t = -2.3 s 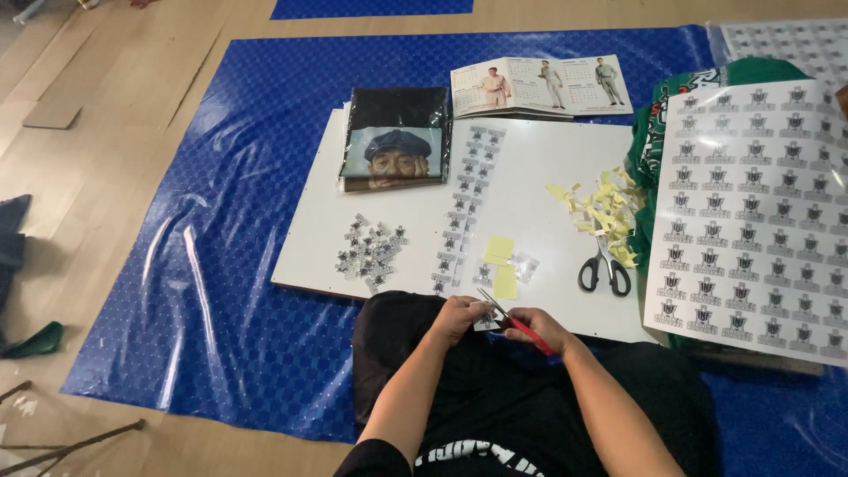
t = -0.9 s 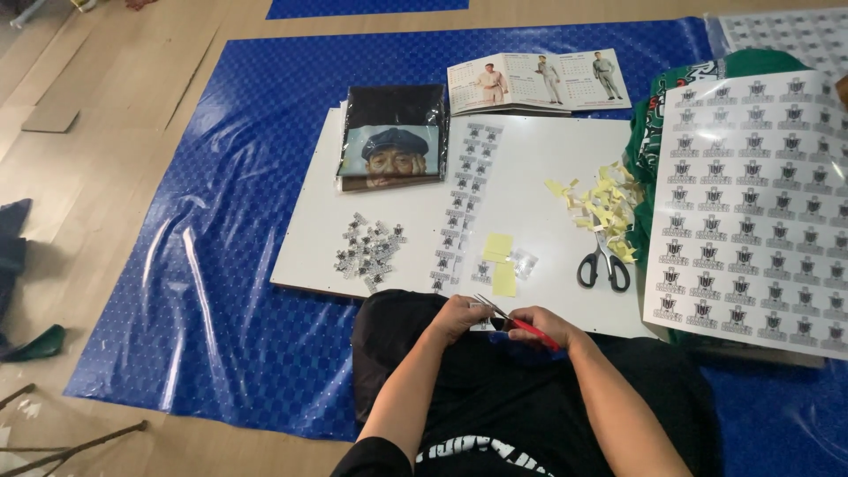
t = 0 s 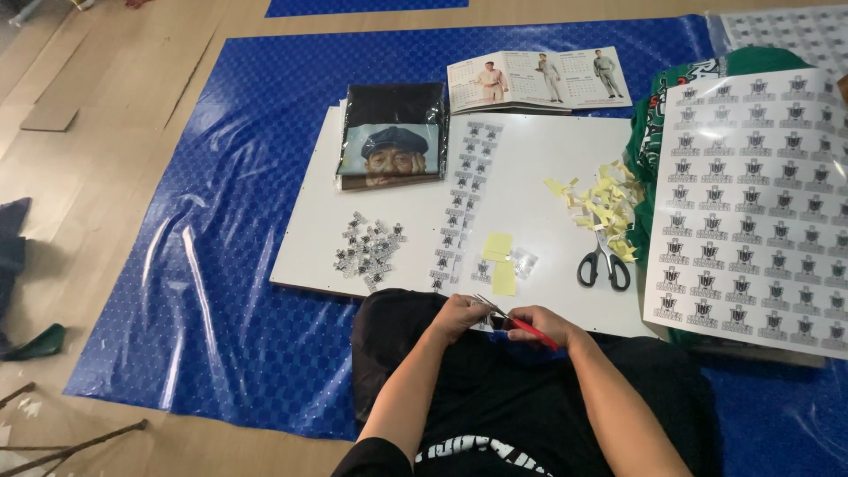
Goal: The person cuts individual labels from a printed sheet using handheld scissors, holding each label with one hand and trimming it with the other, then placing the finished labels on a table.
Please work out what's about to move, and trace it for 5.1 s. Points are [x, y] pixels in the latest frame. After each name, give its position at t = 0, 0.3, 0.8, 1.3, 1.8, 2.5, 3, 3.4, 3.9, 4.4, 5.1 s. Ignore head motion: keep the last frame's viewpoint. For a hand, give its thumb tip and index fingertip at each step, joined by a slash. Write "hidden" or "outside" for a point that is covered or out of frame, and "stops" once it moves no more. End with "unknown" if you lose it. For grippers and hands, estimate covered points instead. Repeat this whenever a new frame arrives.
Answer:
small printed label: [484, 319] [492, 320] [502, 317] [502, 317] [508, 311] [508, 314] [502, 314] [504, 312] stops
right hand: [506, 338]/[511, 331] [506, 333]/[506, 325] [504, 331]/[500, 321] [505, 336]/[499, 319] [503, 342]/[503, 329] [504, 343]/[503, 330] [499, 338]/[493, 321] [504, 336]/[500, 307] [505, 335]/[507, 335] [506, 339]/[508, 333] [509, 337]/[512, 330]

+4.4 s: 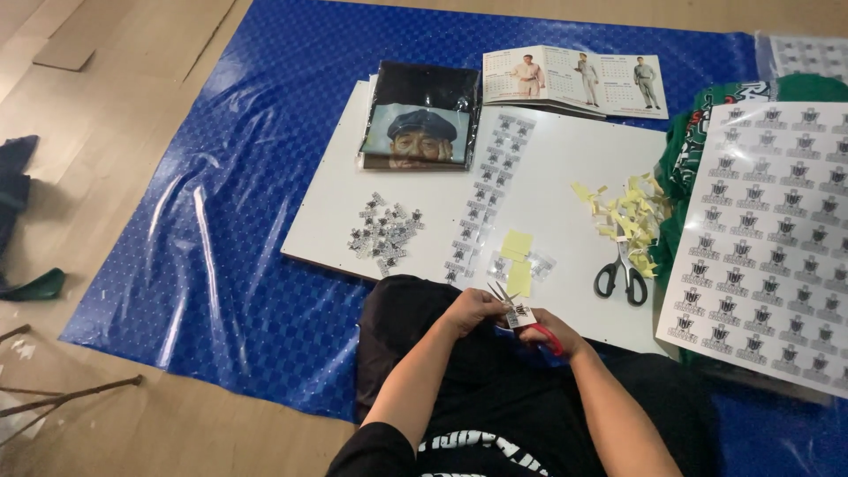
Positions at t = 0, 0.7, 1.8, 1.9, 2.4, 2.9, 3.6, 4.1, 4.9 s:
small printed label: [521, 314] [519, 314] [516, 315] [516, 315] [514, 315] [514, 316] [506, 313] stops
right hand: [516, 338]/[518, 332] [518, 336]/[522, 330] [520, 341]/[516, 329] [518, 341]/[515, 329] [519, 339]/[515, 323] stops

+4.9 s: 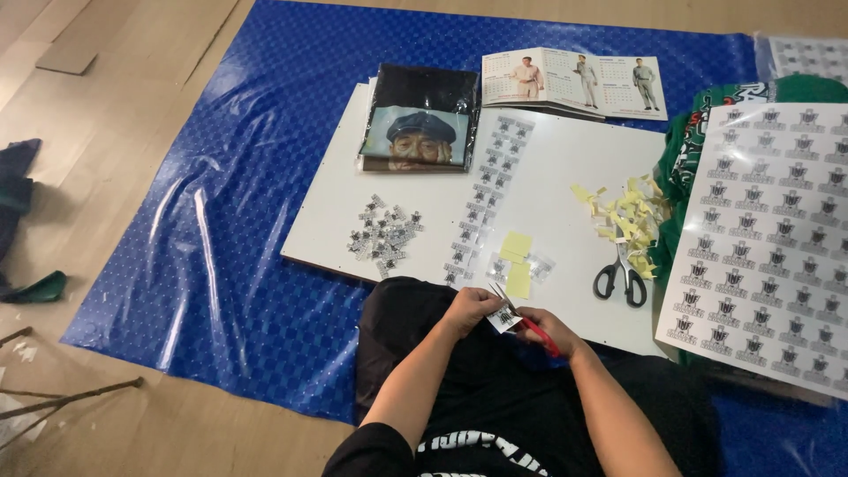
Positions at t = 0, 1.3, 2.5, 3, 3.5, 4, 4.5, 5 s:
red-handled scissors: [525, 321] [525, 322] [531, 313] [536, 305] [529, 307] [531, 307] [527, 304] [536, 300]
small printed label: [504, 317] [504, 318] [508, 316] [511, 325] [505, 325] [498, 312] [497, 305] [504, 298]
left hand: [503, 304]/[501, 304] [503, 304]/[500, 304] [505, 312]/[502, 308] [509, 322]/[505, 319] [507, 319]/[505, 311] [501, 300]/[495, 288] [491, 282]/[493, 285] [506, 306]/[504, 303]
right hand: [516, 339]/[511, 320] [513, 340]/[511, 317] [520, 330]/[518, 316] [520, 314]/[525, 293] [515, 319]/[518, 297] [513, 321]/[517, 299] [508, 312]/[517, 294] [517, 307]/[529, 291]

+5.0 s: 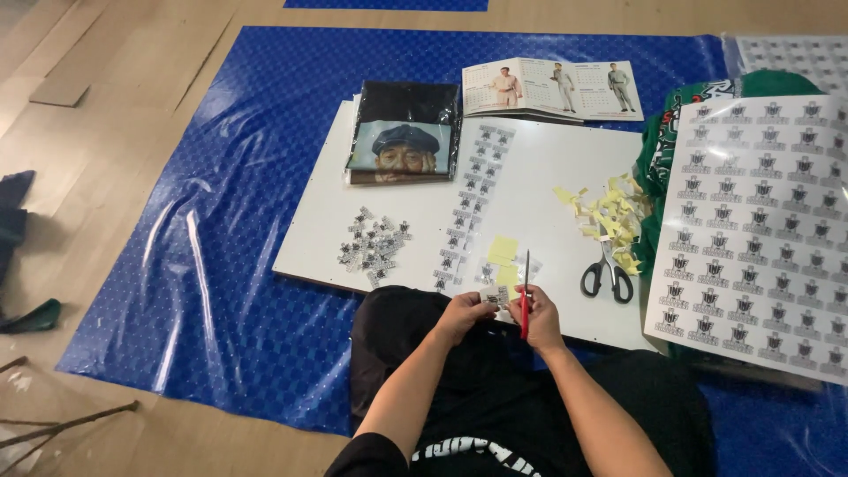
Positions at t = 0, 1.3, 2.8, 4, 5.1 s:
red-handled scissors: [525, 298] [501, 319] [506, 317] stops
small printed label: [494, 298] [479, 285] stops
left hand: [496, 306]/[495, 303] [480, 286]/[477, 286] [480, 289]/[478, 287] [485, 294]/[483, 290] [490, 295]/[485, 294]
right hand: [507, 305]/[517, 289] [487, 321]/[486, 320] [491, 325]/[495, 326] stops

